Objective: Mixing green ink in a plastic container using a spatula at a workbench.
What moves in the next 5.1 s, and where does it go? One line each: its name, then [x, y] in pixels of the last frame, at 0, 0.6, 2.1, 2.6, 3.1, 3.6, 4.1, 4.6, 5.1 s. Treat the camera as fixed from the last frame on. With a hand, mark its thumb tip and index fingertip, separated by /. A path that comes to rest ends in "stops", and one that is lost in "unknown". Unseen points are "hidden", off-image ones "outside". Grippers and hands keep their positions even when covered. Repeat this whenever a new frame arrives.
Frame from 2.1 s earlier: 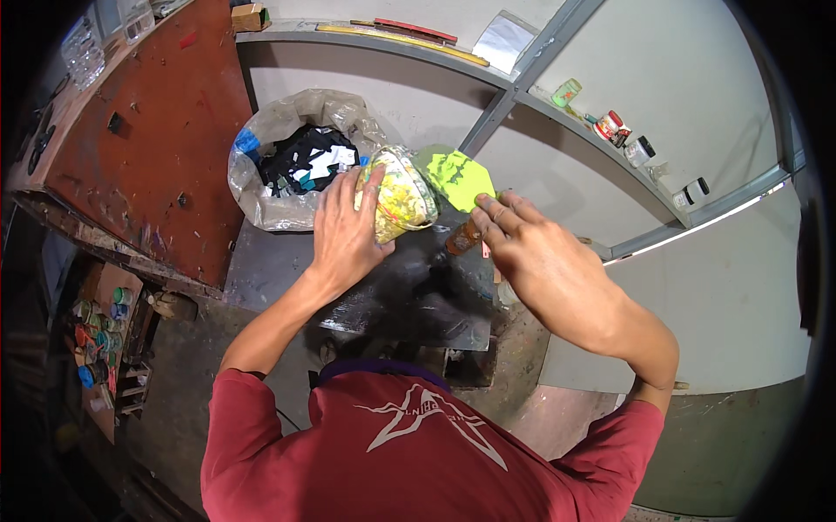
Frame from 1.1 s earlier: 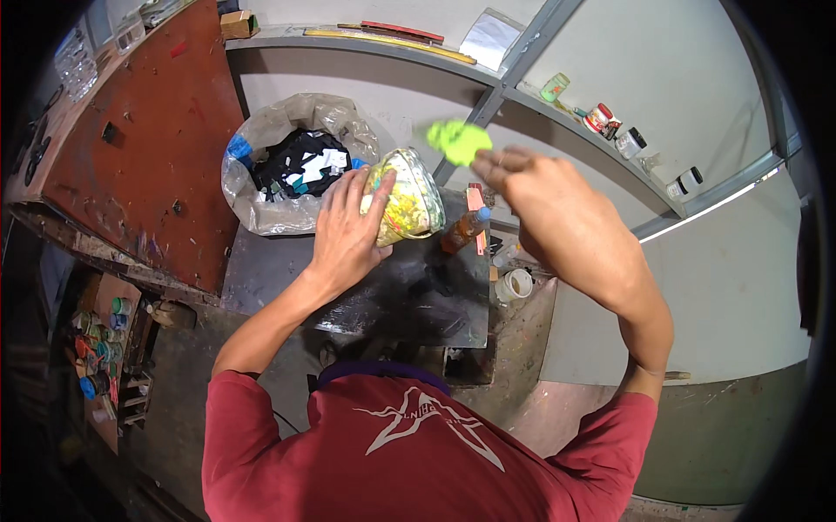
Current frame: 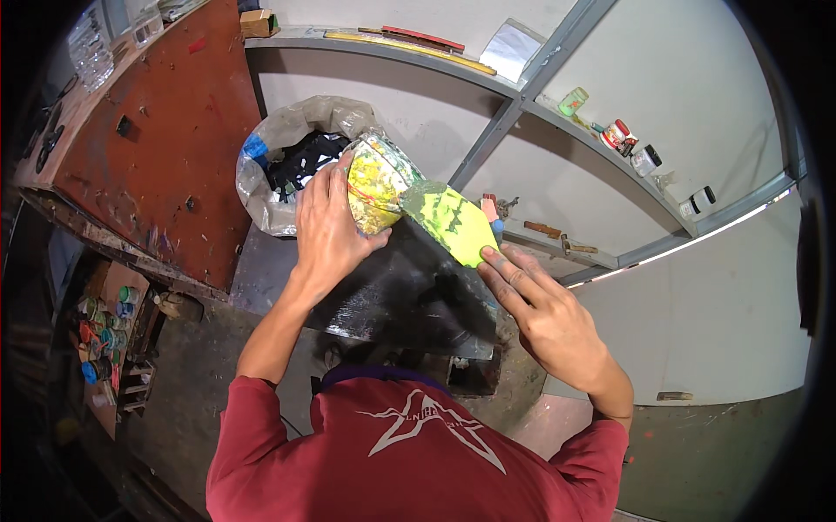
paint-stained plastic ink container: [380, 181] [401, 188] [398, 201] [372, 194] [366, 195] [371, 202] [371, 206] [372, 213] [386, 229]
lime green spatula: [465, 234] [505, 201] [543, 184] [476, 222] [456, 240] [474, 259] [494, 243] [468, 281] [475, 276]
left hand: [381, 232]/[351, 155] [388, 234]/[373, 156] [387, 238]/[364, 187] [391, 243]/[330, 173] [386, 241]/[327, 173] [382, 250]/[335, 177] [367, 251]/[338, 179] [368, 255]/[337, 190] [372, 267]/[359, 211]
right hand: [528, 314]/[485, 266] [561, 295]/[523, 237] [583, 265]/[568, 208] [518, 275]/[494, 227] [512, 294]/[478, 246] [549, 302]/[505, 269] [545, 292]/[526, 254] [553, 314]/[508, 296] [570, 301]/[511, 287]

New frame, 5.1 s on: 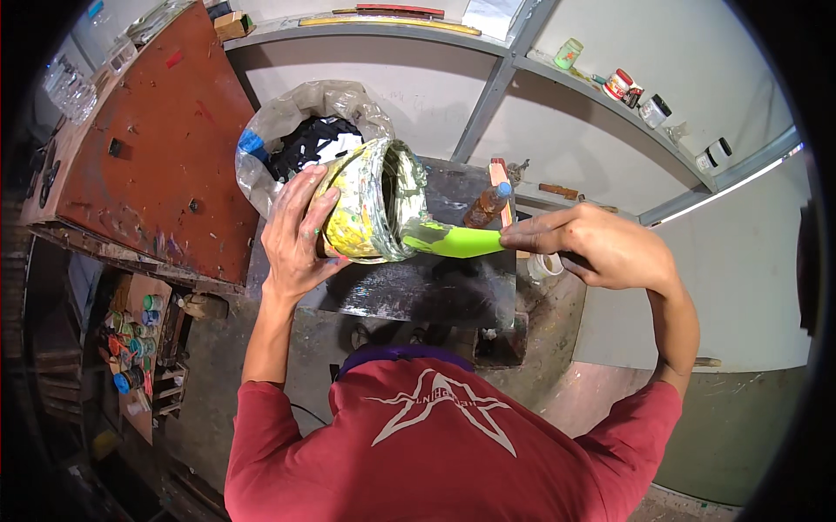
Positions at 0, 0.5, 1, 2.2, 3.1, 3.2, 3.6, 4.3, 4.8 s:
paint-stained plastic ink container: [371, 202] [373, 212] [375, 232] [361, 189] [360, 187] [361, 191] [371, 204] [369, 198] [377, 193]
lime green spatula: [470, 241] [473, 222] [476, 219] [471, 208] [496, 195] [486, 208] [468, 224] [469, 151] [464, 157]
left hand: [365, 243]/[338, 187] [372, 257]/[337, 190] [372, 288]/[328, 206] [378, 242]/[323, 170] [371, 239]/[317, 168] [371, 241]/[319, 170] [372, 250]/[335, 181] [385, 252]/[325, 183] [396, 240]/[335, 177]
right hand: [577, 261]/[509, 249] [571, 242]/[508, 217] [573, 228]/[509, 206] [506, 228]/[485, 227] [552, 231]/[532, 202] [548, 236]/[522, 210] [546, 227]/[504, 209] [518, 203]/[490, 158] [507, 207]/[490, 170]

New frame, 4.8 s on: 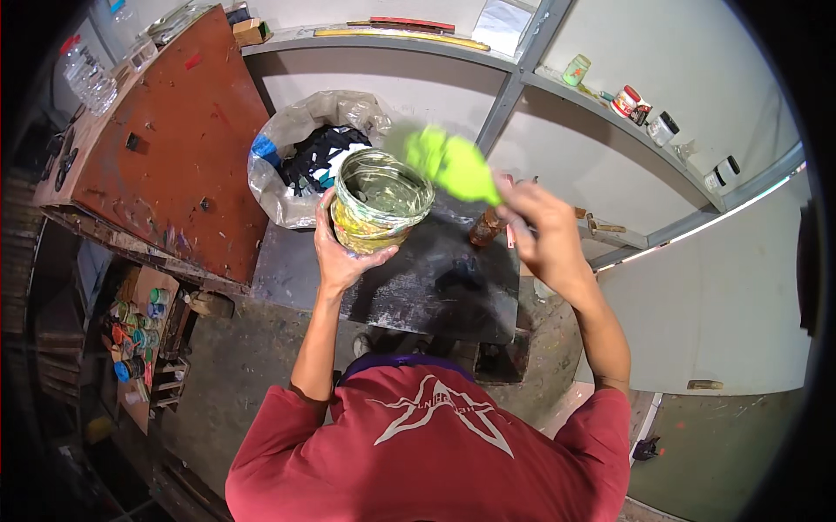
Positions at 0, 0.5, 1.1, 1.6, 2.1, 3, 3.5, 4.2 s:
paint-stained plastic ink container: [380, 202] [384, 196] [381, 188] [382, 185] [382, 179] [378, 174] [374, 175] [369, 176]
lime green spatula: [464, 170] [468, 163] [472, 154] [464, 141] [460, 133] [460, 108] [450, 127] [449, 113]
left hand: [397, 248]/[340, 185] [405, 242]/[343, 182] [408, 229]/[338, 178] [409, 227]/[338, 175] [409, 222]/[337, 169] [405, 218]/[332, 164] stops
right hand: [505, 220]/[488, 182] [517, 208]/[501, 164] [522, 204]/[500, 147] [520, 198]/[491, 143] [533, 197]/[492, 138] [526, 185]/[487, 127] [535, 190]/[484, 128] [520, 170]/[483, 116]

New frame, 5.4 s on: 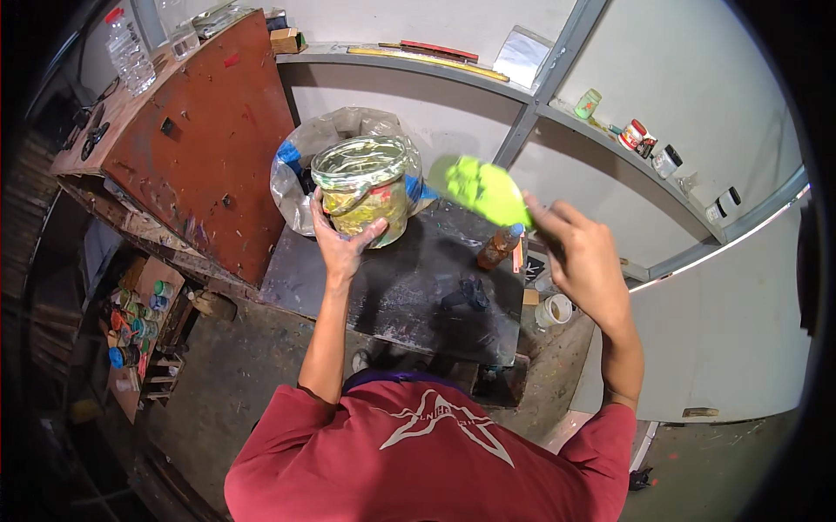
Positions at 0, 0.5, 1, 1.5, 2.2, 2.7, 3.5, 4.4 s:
paint-stained plastic ink container: [366, 191] [360, 223] [350, 263] [358, 267] [358, 257] [372, 260] [362, 255] [354, 250]
lime green spatula: [494, 196] [498, 207] [479, 229] [494, 227] [475, 220] [464, 215] [484, 217] [478, 216]
left hand: [381, 220]/[333, 181] [314, 237]/[374, 193] [342, 244]/[389, 232] [362, 252]/[408, 241] [354, 246]/[401, 236] [354, 242]/[413, 238] [333, 235]/[398, 231] [341, 236]/[394, 226]
right hand: [548, 237]/[531, 194] [536, 248]/[528, 212] [521, 267]/[504, 252] [531, 251]/[534, 229] [522, 250]/[512, 223] [512, 250]/[504, 214] [522, 255]/[521, 224] [512, 251]/[510, 221]

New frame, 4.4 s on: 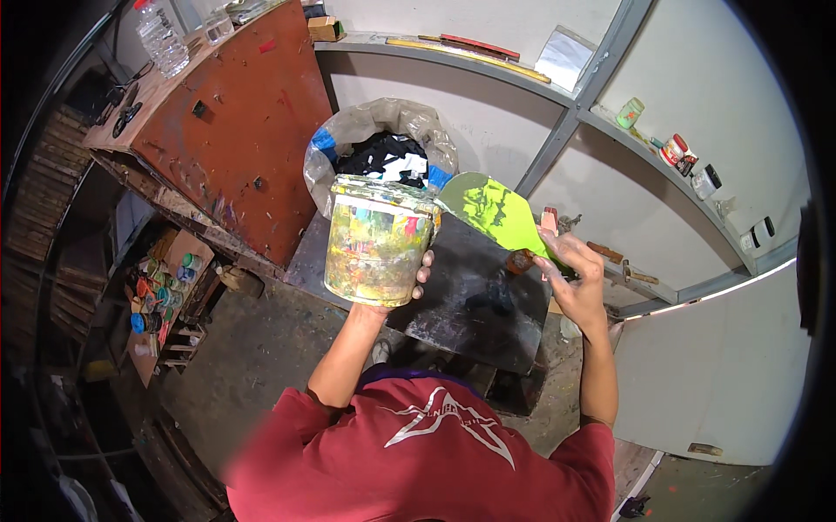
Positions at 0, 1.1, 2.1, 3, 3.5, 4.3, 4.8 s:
paint-stained plastic ink container: [379, 243] [377, 241] [411, 253] [396, 228] [391, 216] [397, 204] [404, 205]
lime green spatula: [507, 221] [490, 212] [470, 212] [483, 244] [490, 266] [475, 240] [498, 253]
left hand: [367, 228]/[421, 223] [347, 229]/[412, 221] [385, 261]/[395, 225] [402, 284]/[354, 202] [400, 266]/[347, 195] [408, 251]/[353, 185] [410, 256]/[354, 191]
right hand: [539, 260]/[539, 229] [533, 261]/[527, 227] [538, 270]/[509, 221] [558, 264]/[517, 236] [566, 296]/[522, 262] [513, 290]/[492, 254] [539, 303]/[515, 269]

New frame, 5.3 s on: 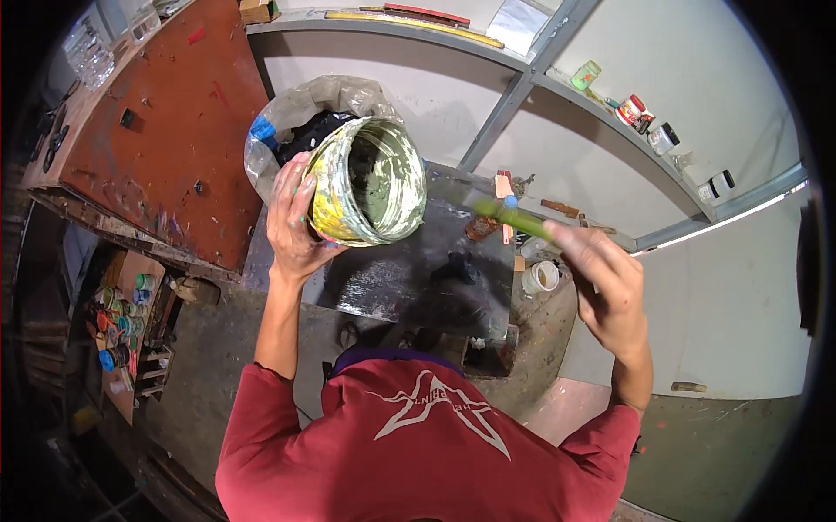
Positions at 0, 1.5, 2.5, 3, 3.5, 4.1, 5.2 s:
paint-stained plastic ink container: [364, 183] [395, 226] [391, 264] stops
lime green spatula: [512, 218] [448, 227] [428, 253] [424, 268] stops
left hand: [368, 228]/[310, 175] [406, 259]/[359, 217] [407, 283]/[359, 258] [406, 282]/[366, 255] stops
right hand: [573, 265]/[556, 224] [482, 258]/[467, 230] [462, 290]/[448, 262] [461, 295]/[441, 271] [456, 291]/[439, 269] [462, 287]/[444, 259] [463, 287]/[438, 264]

